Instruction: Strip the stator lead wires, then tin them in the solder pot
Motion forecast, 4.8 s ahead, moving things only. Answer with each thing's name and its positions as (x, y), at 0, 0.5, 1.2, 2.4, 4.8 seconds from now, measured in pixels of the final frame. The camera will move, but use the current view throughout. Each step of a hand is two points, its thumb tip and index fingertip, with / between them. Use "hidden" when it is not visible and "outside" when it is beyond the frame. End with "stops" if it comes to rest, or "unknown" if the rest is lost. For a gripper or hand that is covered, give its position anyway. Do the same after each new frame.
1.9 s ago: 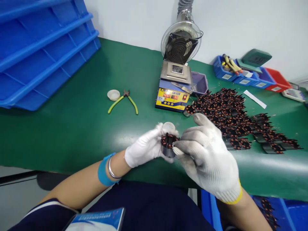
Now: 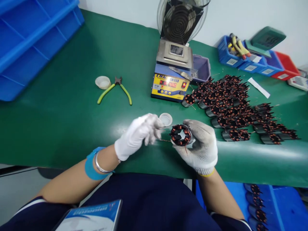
copper-wound motor stator: (181, 135) (178, 121) (174, 116) (196, 16) hidden
left hand: (161, 117)/(159, 130) (149, 101)/(148, 110) (150, 104)/(149, 111) (153, 105)/(151, 109) (158, 111)/(154, 110)
right hand: (175, 141)/(182, 127) (177, 127)/(178, 113) (175, 118)/(170, 112) (184, 26)/(198, 27) (262, 195)/outside

